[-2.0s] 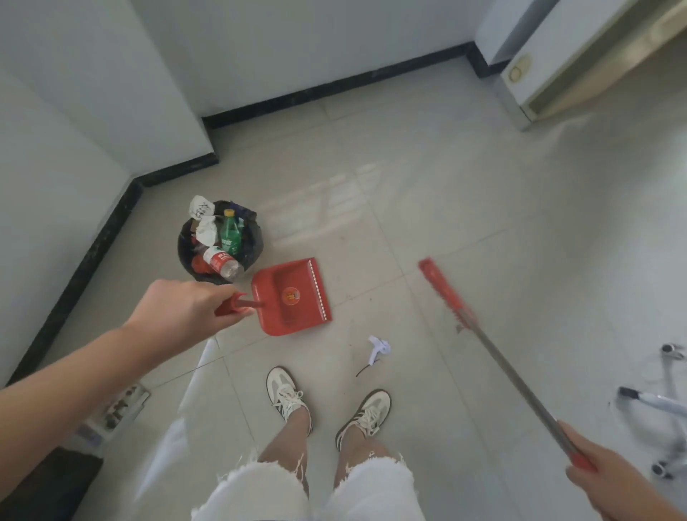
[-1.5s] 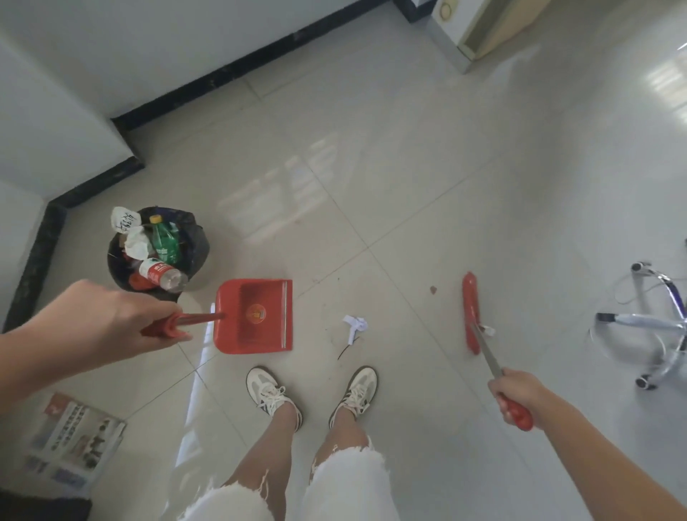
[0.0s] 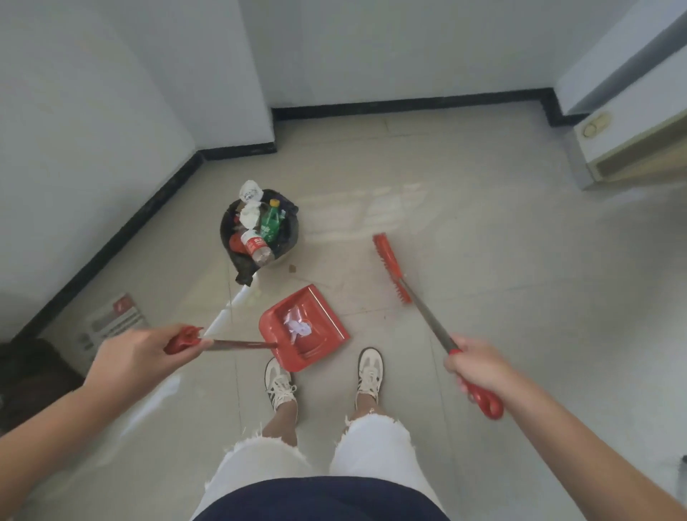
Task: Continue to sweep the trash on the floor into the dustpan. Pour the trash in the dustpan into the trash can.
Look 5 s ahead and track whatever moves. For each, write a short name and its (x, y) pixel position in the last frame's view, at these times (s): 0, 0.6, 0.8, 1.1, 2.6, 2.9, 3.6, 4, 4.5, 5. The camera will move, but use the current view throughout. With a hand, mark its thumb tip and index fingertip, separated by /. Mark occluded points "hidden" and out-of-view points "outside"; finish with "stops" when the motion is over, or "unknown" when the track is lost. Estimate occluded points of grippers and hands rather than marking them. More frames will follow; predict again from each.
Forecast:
red broom with metal handle: (429, 317) (359, 306) (338, 351) (338, 405) (373, 475) (435, 426) (495, 280) (493, 267) (471, 261) (437, 258)
red long-handled dustpan: (298, 331) (257, 361) (250, 368) (239, 379) (262, 449) (285, 467) (412, 370) (415, 230) (306, 225) (274, 239)
crumpled white paper scrap: (297, 327) (260, 345) (260, 339) hidden (305, 380) (302, 372) (328, 299) (353, 208) (279, 225) (263, 227)
small white paper scrap: hidden hidden (319, 304) hidden hidden (349, 444) (414, 344) (444, 298) (425, 302) (390, 302)
left hand: (207, 347)/(196, 341) (211, 376)/(195, 397) (217, 380)/(201, 399) (212, 392)/(194, 405) (231, 471)/(211, 457) (224, 471)/(195, 484) (240, 466)/(235, 492) (149, 489)/(174, 496) (172, 496)/(199, 520) (267, 498)/(290, 497)
right hand: (456, 370)/(443, 360) (401, 343)/(387, 338) (382, 395)/(365, 373) (418, 440)/(373, 421) (457, 513)/(409, 486) (520, 468)/(473, 437) (563, 298)/(537, 293) (558, 273)/(539, 270) (531, 258)/(502, 252) (506, 252)/(469, 239)

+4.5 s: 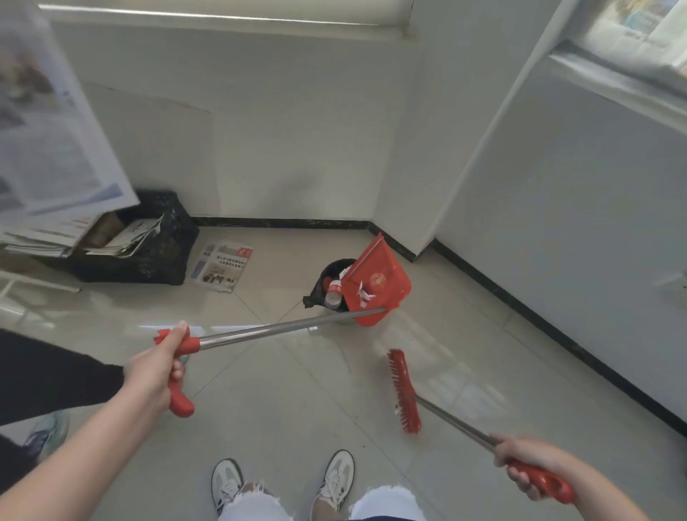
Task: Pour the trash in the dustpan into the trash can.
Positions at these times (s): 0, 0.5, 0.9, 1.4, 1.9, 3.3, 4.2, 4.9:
red broom with metal handle: (456, 422) (435, 394) (417, 400) (418, 405) (519, 431) (474, 454) (554, 491) (429, 430)
red long-handled dustpan: (376, 284) (354, 278) (349, 276) (350, 255) (427, 295) (350, 357) (387, 353) (389, 363)
crumpled white paper scrap: (365, 294) (345, 288) hidden hidden hidden hidden hidden hidden
small white paper scrap: (397, 409) (376, 384) (354, 399) (352, 398) hidden hidden (435, 399) (424, 383)
left hand: (184, 323)/(175, 349) (192, 399)/(202, 413) (236, 440)/(237, 449) (212, 431)/(216, 445) (196, 297)/(189, 341) (337, 347)/(321, 329) (373, 339)/(356, 324) (376, 357)/(359, 341)
right hand: (503, 468)/(487, 444) (486, 438)/(471, 408) (469, 436)/(456, 409) (476, 451)/(460, 419) (591, 500)/(562, 459) (516, 511)/(503, 493) outside (424, 480)/(420, 468)

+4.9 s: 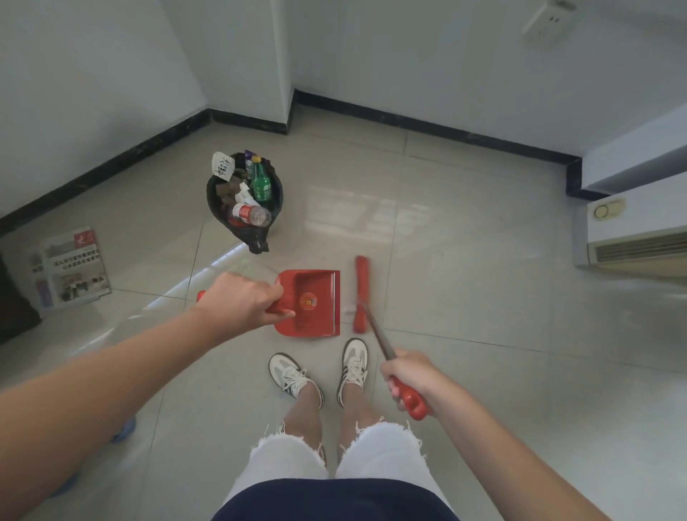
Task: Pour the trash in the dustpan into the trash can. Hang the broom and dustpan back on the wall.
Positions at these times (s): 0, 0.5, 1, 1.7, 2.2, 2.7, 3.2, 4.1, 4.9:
red broom with metal handle: (379, 334) (419, 350) (462, 319) (376, 304) (360, 297) (358, 291) (425, 250) (455, 132) (395, 80)
red long-handled dustpan: (306, 304) (296, 305) (274, 300) (260, 208) (201, 200) (184, 153) (312, 112) (388, 193) (367, 150)
small white paper scrap: (350, 310) (287, 320) hidden hidden hidden hidden hidden hidden hidden
left hand: (288, 308)/(258, 304) (264, 306)/(223, 317) outside outside/(12, 474) (102, 450)/(106, 465) (147, 464)/(158, 483) outside (422, 154)/(401, 147) (382, 141)/(380, 141)
right hand: (394, 384)/(386, 374) (479, 420)/(448, 381) (502, 366)/(511, 373) (426, 337)/(420, 329) (411, 322)/(403, 314) (411, 308)/(409, 303) (490, 262)/(463, 248) (490, 151)/(499, 150) (405, 86)/(404, 80)

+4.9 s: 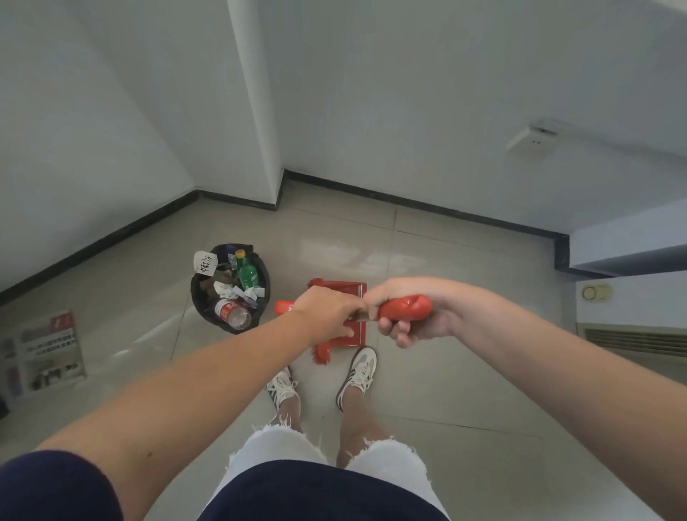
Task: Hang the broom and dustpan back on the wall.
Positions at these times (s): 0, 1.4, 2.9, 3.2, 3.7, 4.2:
red broom with metal handle: (363, 316) (328, 132) outside outside outside outside
red long-handled dustpan: (341, 328) (367, 268) (119, 77) (102, 74) (93, 88) (90, 119)
left hand: (357, 319)/(355, 316) (334, 111)/(298, 84) outside outside outside outside
right hand: (373, 321)/(372, 320) (317, 45)/outside outside outside outside outside

